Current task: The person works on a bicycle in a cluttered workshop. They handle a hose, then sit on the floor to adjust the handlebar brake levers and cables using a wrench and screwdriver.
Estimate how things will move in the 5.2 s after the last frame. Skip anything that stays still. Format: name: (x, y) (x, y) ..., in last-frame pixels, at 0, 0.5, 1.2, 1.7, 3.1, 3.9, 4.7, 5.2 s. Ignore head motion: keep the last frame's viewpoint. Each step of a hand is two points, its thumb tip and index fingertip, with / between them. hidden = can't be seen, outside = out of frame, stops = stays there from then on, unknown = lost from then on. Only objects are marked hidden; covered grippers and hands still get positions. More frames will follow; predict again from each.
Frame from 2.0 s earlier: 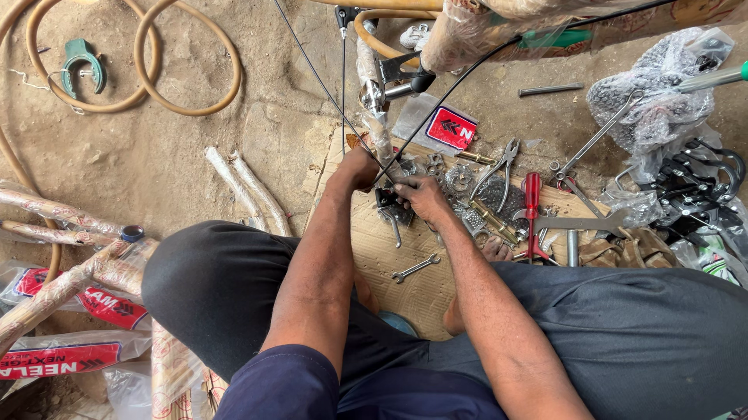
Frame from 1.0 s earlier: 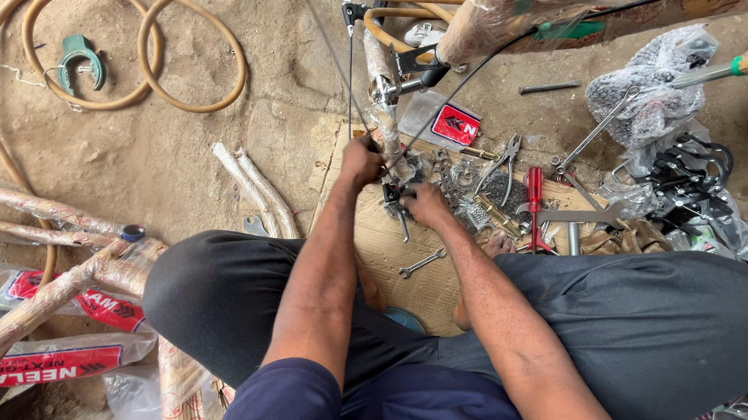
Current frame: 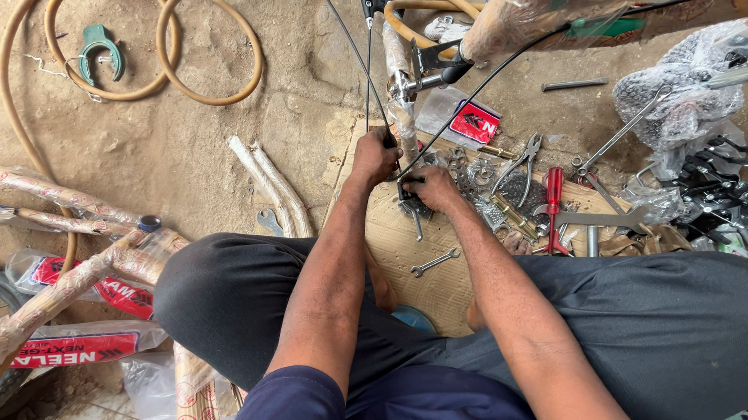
black rubber handlebar grip: (413, 180) (410, 176) (408, 177) (412, 179) (418, 186) (417, 182) (430, 183) (442, 196)
black brake cable: (370, 84) (372, 83) (380, 80) (381, 82) hidden hidden (378, 53) (378, 68)
left hand: (399, 152)/(391, 147) (400, 154)/(393, 150) (401, 165)/(393, 155) (399, 164)/(393, 151) (394, 166)/(394, 161) (393, 167)/(394, 163) (389, 168)/(387, 159) (390, 163)/(388, 154)
right hand: (402, 188)/(403, 179) (402, 187)/(403, 177) (403, 189)/(401, 180) (402, 190)/(404, 177) (409, 198)/(412, 180) (405, 195)/(411, 181) (405, 202)/(423, 170) (421, 219)/(436, 175)

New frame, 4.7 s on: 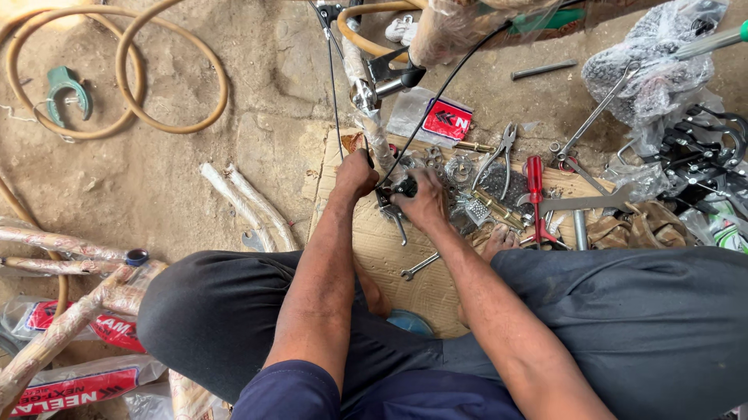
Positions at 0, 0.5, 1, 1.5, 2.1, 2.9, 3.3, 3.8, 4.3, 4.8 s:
black rubber handlebar grip: (404, 187) (419, 197) (433, 208) stops
black brake cable: (342, 58) (344, 74) (342, 88) (342, 87) (342, 89) (337, 88) (332, 79) (328, 79) (376, 81) (393, 73)
left hand: (369, 172)/(367, 163) (369, 167)/(366, 158) (364, 166)/(363, 158) (368, 168)/(365, 159) (374, 157)/(371, 161) (374, 171)/(364, 171) (353, 108)/(347, 101) (362, 146)/(370, 136) (378, 170)/(383, 152) (351, 20)/(363, 21)
right hand: (387, 205)/(401, 171) (406, 220)/(415, 174) (393, 195)/(386, 166) (381, 193)/(385, 174) (387, 189)/(376, 171) (383, 190)/(374, 167) (377, 197)/(374, 173) (428, 100)/(431, 89) (362, 96)/(368, 89) (360, 166)/(361, 169)

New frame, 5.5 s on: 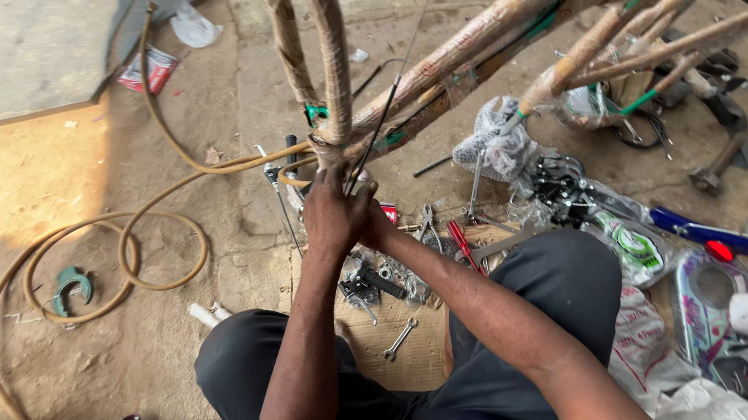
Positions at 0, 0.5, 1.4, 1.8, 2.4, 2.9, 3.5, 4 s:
black caliper brake with pads: (557, 178) (557, 178) (557, 178) (557, 178) (557, 178) (557, 178) (555, 199) (616, 140)
black caliper brake: hidden hidden (560, 211) (554, 209) (578, 204) (467, 186) (387, 181) (387, 181)
black brake cable: (372, 140) (355, 143) stops
left hand: (368, 181)/(346, 164) (456, 180)/(448, 182) (464, 235)/(457, 230) (461, 238)/(455, 234) (454, 234)/(447, 229) (441, 238)/(434, 232) (422, 244)/(415, 238) (430, 221)/(419, 212)
right hand: (333, 214)/(332, 206) (460, 211)/(466, 200) (584, 198)/(594, 192) (538, 216)/(545, 213) (566, 221)/(564, 222) (467, 199)/(467, 195) (562, 200)/(577, 193) (622, 156)/(628, 136)

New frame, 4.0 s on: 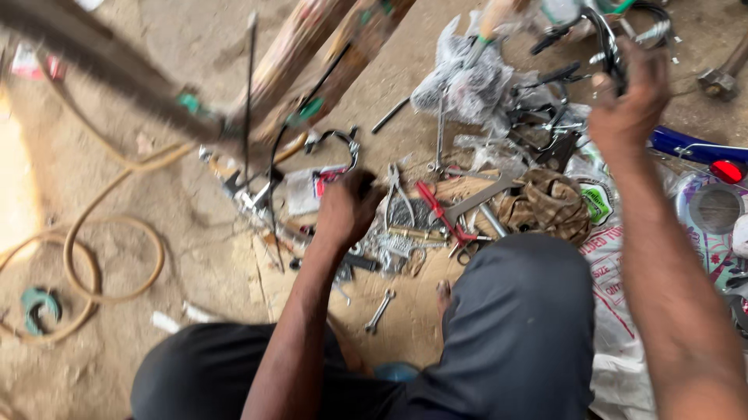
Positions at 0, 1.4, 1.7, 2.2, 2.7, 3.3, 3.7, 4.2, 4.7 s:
black caliper brake with pads: (602, 52) (352, 178) (344, 204) (354, 186) (347, 183) (315, 195) (248, 243) (196, 246) (248, 214)
small steel wrench: hidden hidden hidden hidden (465, 240) (427, 167) (369, 202) (362, 197) (367, 167)
red-handled screwdriver: (434, 204) (434, 204) (434, 204) (434, 204) (434, 204) (348, 266) stops
left hand: (384, 189)/(373, 180) (366, 197)/(320, 152) (337, 193)/(352, 166) (324, 178)/(362, 149) (353, 183)/(358, 148) (292, 212)/(327, 144) (219, 282)/(270, 163) (140, 279)/(208, 160) (257, 252)/(255, 157)
right hand: (609, 73)/(615, 46) (371, 219)/(387, 195) (370, 246)/(370, 228) (464, 208)/(472, 202) (463, 218)/(472, 212) (435, 165)/(440, 156) (376, 203)/(379, 183) (369, 196)/(365, 191) (359, 176)/(363, 169)

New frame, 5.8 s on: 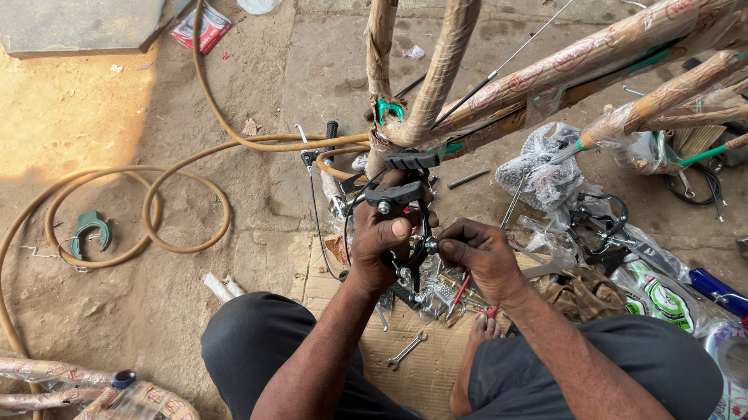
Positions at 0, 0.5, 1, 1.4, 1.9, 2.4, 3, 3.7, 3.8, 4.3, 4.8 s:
black caliper brake with pads: (407, 219) (405, 212) (416, 220) (406, 214) (400, 189) (424, 200) (396, 194) (417, 213) (415, 210) (413, 208) (403, 200)
small steel wrench: (470, 239) (464, 236) (463, 232) (462, 229) (461, 225) (442, 259) (425, 251) (452, 249) (451, 247) (458, 248) (449, 253)
left hand: (406, 226)/(417, 170) (410, 242)/(419, 166) (415, 241)/(437, 177) (398, 228)/(419, 166) (427, 208)/(393, 160) (454, 218)/(396, 154) (414, 191)/(395, 177) (445, 204)/(434, 191) (443, 204)/(433, 189) (437, 198)/(427, 187) (424, 189)/(417, 175)
right hand: (446, 244)/(441, 246) (441, 242)/(437, 242) (435, 266)/(434, 249) (436, 251)/(428, 254) (456, 235)/(449, 229) (437, 267)/(436, 258) (426, 267)/(419, 233) (439, 257)/(442, 260) (435, 255)/(438, 258) (440, 251)/(439, 249) (430, 262)/(433, 262)

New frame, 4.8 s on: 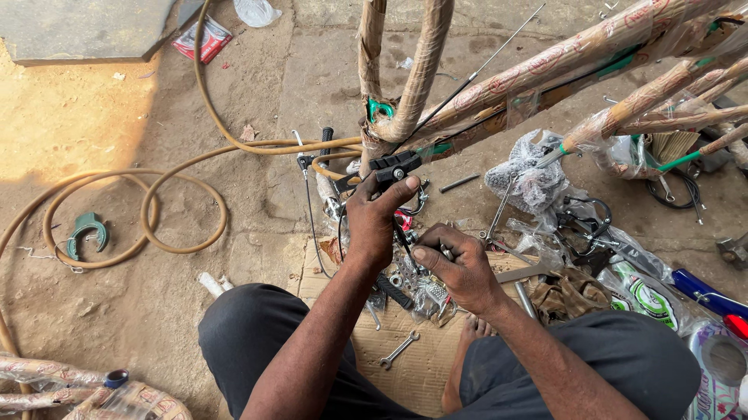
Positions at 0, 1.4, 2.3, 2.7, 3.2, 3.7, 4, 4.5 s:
black caliper brake with pads: (393, 196) (321, 176) (273, 169) (272, 164) (287, 165) (302, 164) (311, 164) (311, 165)
small steel wrench: (437, 247) (533, 139) (406, 215) (406, 212) (402, 211) (394, 199) (379, 202) (376, 200)
left hand: (411, 184)/(407, 173) (316, 154)/(326, 134) (237, 139)/(264, 142) (235, 140)/(276, 141) (259, 137)/(284, 141) (286, 141)/(298, 140) (300, 143)/(302, 135) (298, 144)/(315, 141)
right hand: (418, 255)/(421, 256) (562, 50)/(554, 41) (383, 214)/(367, 198) (390, 215)/(368, 194) (380, 212)/(366, 195) (368, 204)/(364, 191) (365, 201)/(363, 192) (357, 196)/(360, 191)

